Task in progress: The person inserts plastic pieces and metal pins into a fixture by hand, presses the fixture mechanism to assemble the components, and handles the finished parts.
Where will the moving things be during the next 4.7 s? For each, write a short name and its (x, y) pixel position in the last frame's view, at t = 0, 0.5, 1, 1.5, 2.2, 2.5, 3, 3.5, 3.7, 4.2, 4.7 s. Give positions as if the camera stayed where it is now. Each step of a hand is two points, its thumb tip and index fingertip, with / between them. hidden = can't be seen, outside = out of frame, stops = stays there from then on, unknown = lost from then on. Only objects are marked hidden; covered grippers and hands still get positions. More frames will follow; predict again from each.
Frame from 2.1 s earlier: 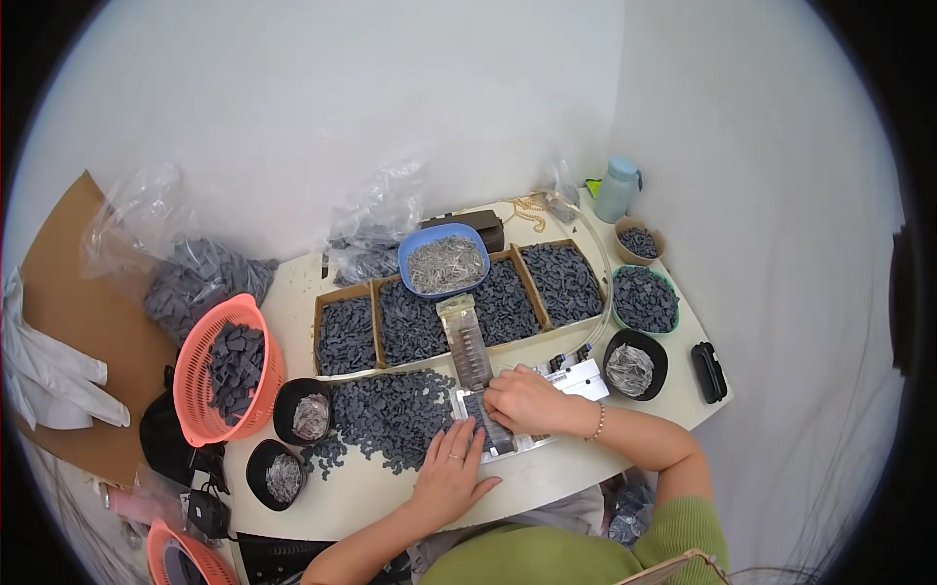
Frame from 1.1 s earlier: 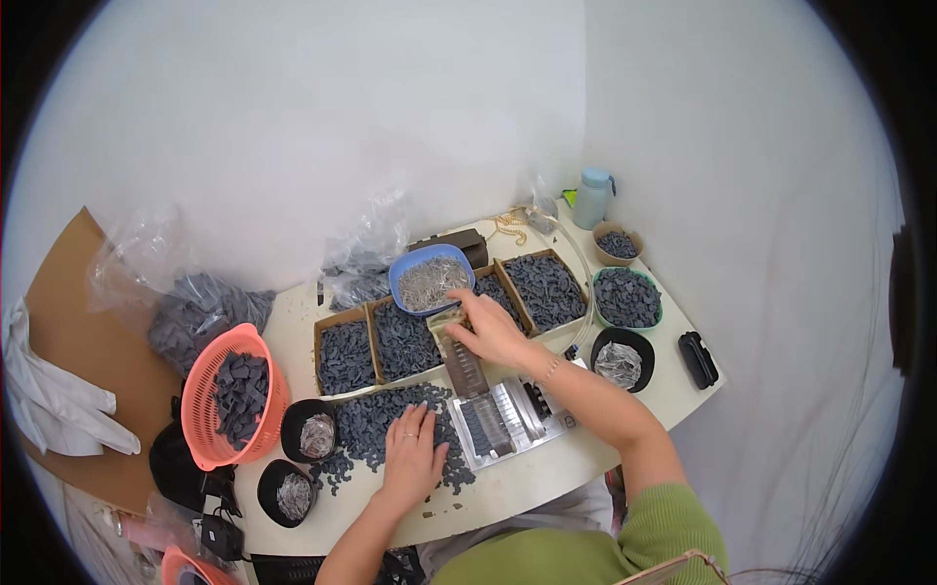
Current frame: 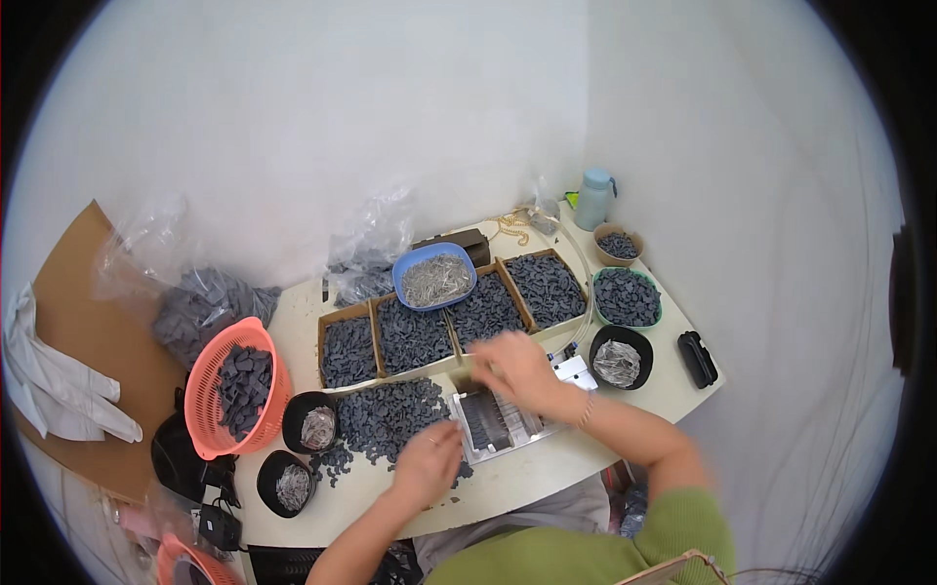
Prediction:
hinged metal fixture lid: (480, 371) (462, 350) stops
gray plastic link strip: (492, 418) (490, 417) (264, 344) hidden hidden hidden hidden hidden hidden hidden hidden
left hand: (459, 452)/(460, 434) (483, 454)/(480, 451) (244, 350)/(242, 345) (352, 360)/(353, 354) (480, 453)/(483, 445) (484, 451)/(484, 444) (483, 454)/(481, 453) (403, 372)/(404, 371) (410, 328)/(405, 326) (446, 380)/(446, 372) (482, 468)/(489, 443)
right hand: (481, 379)/(471, 357) (554, 287)/(548, 282) (550, 303)/(550, 299) (532, 353)/(525, 350) (508, 413)/(499, 407) (493, 434)/(487, 430) (493, 438)/(485, 433) (507, 469)/(485, 453) (511, 467)/(487, 455) (492, 319)/(488, 320) (490, 362)/(486, 357)

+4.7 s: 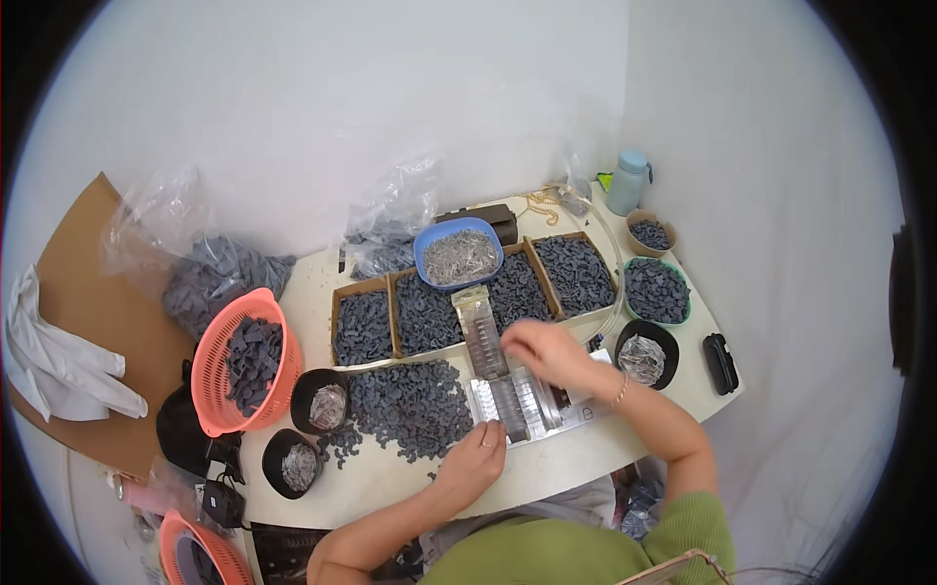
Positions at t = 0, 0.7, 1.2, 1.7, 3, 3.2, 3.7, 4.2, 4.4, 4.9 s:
left hand: (493, 457)/(502, 432) (446, 431)/(449, 425) (429, 427)/(432, 422) (493, 440)/(487, 438) (423, 418)/(424, 408) (415, 416)/(414, 410) (455, 445)/(454, 440) (482, 416)/(483, 406) (497, 427)/(492, 403) (421, 412)/(418, 405)
right hand: (511, 348)/(506, 342) (498, 428)/(491, 417) (462, 401)/(457, 399) (466, 388)/(467, 382) (456, 417)/(452, 410) (450, 422)/(445, 409) (448, 415)/(446, 405) (500, 373)/(496, 366) (497, 382)/(492, 374) (456, 401)/(456, 390)

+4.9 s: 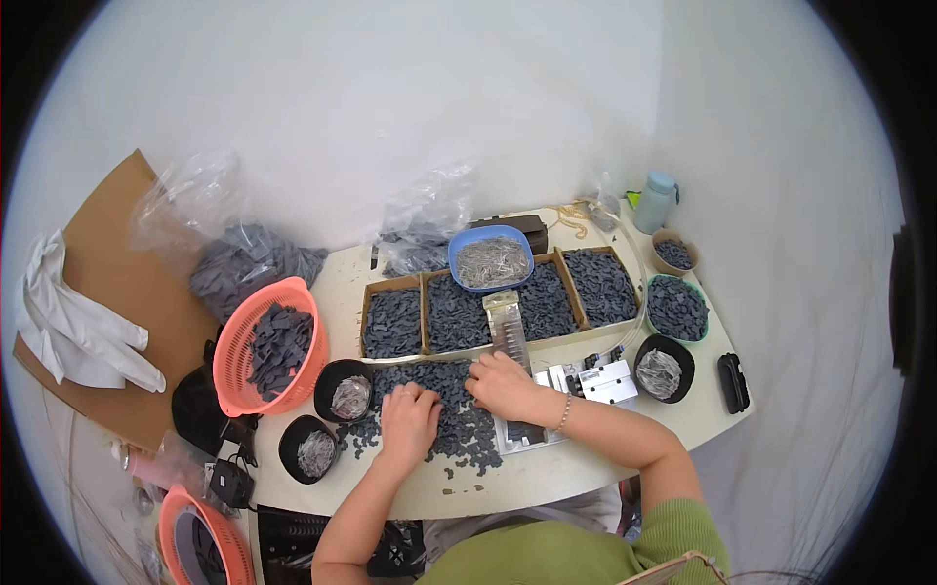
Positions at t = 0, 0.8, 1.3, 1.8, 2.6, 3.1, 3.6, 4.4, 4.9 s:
left hand: (441, 409)/(440, 402) (489, 400)/(488, 394) (503, 415)/(503, 397) (431, 423)/(426, 404) (300, 444)/(295, 445) (520, 433)/(516, 428) (533, 464)/(529, 435) (344, 394)/(342, 391) (342, 394)/(339, 390)
right hand: (476, 401)/(477, 390) (516, 423)/(514, 400) (669, 304)/(668, 297) (623, 336)/(615, 327) (565, 385)/(555, 372) (659, 377)/(661, 372) (559, 418)/(556, 411) (519, 279)/(516, 273) (505, 279)/(507, 274)

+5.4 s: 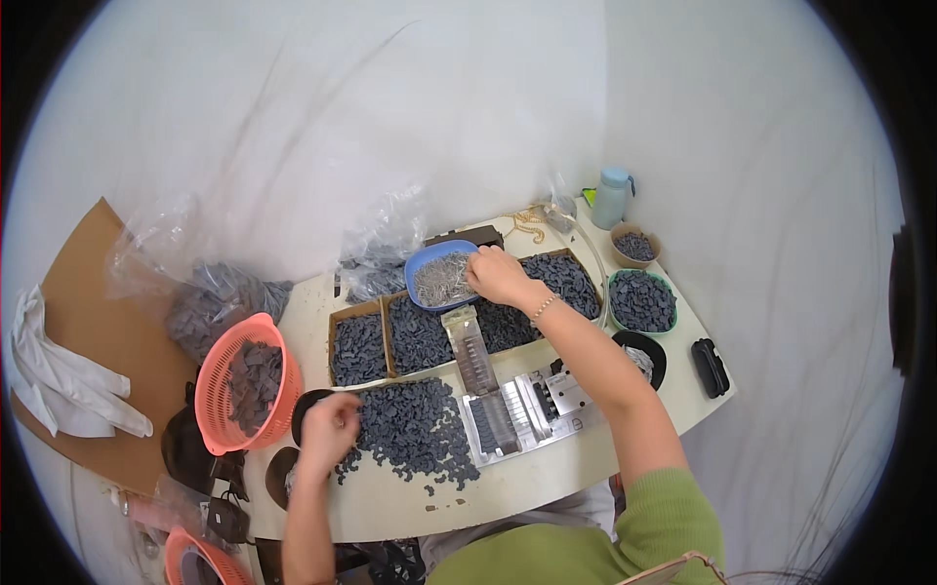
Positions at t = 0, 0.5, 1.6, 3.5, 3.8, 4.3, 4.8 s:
left hand: (353, 418)/(358, 408) (497, 432)/(503, 424) (337, 416)/(331, 402) (494, 443)/(493, 413) (498, 453)/(497, 422) (488, 451)/(498, 426) (502, 473)/(489, 429)
right hand: (471, 275)/(477, 276) (494, 401)/(499, 394) (494, 417)/(494, 405) (529, 431)/(504, 407) (529, 437)/(508, 414) (525, 436)/(506, 419) (476, 352)/(483, 349)

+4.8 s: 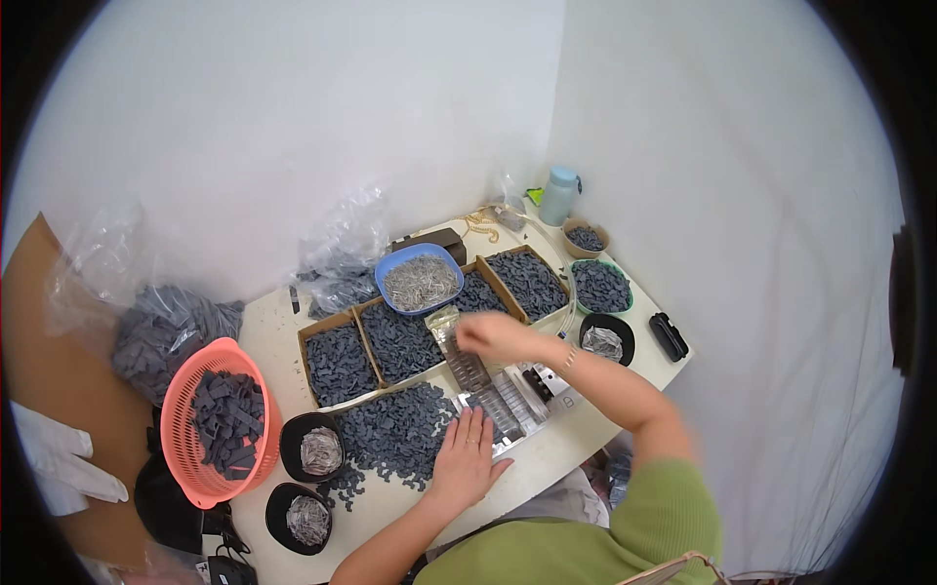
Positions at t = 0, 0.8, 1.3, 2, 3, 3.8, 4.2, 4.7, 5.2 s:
hinged metal fixture lid: (458, 351) (483, 371) (493, 412) (463, 347) stops
gray plastic link strip: (498, 411) (498, 411) (499, 410) (500, 409) (192, 387) hidden hidden hidden hidden
left hand: (507, 460)/(486, 421) (487, 472)/(468, 433) (461, 456)/(451, 430) (490, 444)/(483, 422) (251, 371)/(236, 350) (482, 438)/(478, 431) (494, 447)/(488, 444) (395, 365)/(395, 361) (383, 332)/(383, 335)
right hand: (462, 348)/(467, 345) (473, 363)/(471, 339) (515, 481)/(503, 458) (460, 340)/(446, 302) (524, 288)/(522, 283) (510, 408)/(509, 401) (502, 422)/(498, 416) (512, 460)/(493, 433) (494, 392)/(486, 386)

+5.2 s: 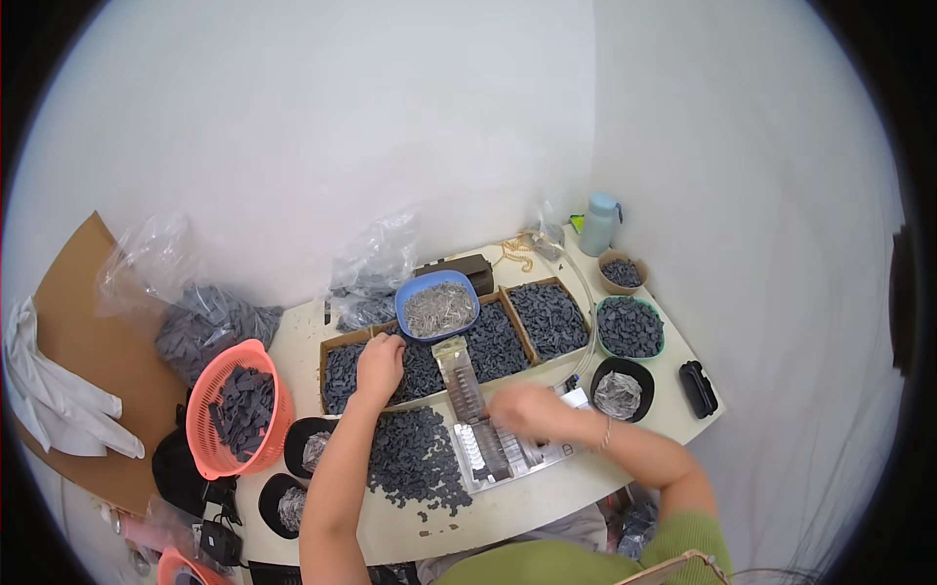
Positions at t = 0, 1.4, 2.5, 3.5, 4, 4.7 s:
left hand: (402, 353)/(402, 355) (412, 464)/(413, 455) (430, 474)/(435, 464) (470, 444)/(470, 434) (479, 465)/(473, 453) (428, 432)/(429, 424)
right hand: (496, 427)/(489, 420) (471, 465)/(460, 452) (496, 463)/(482, 451) (492, 432)/(493, 427) (486, 442)/(482, 435) (612, 333)/(608, 327)

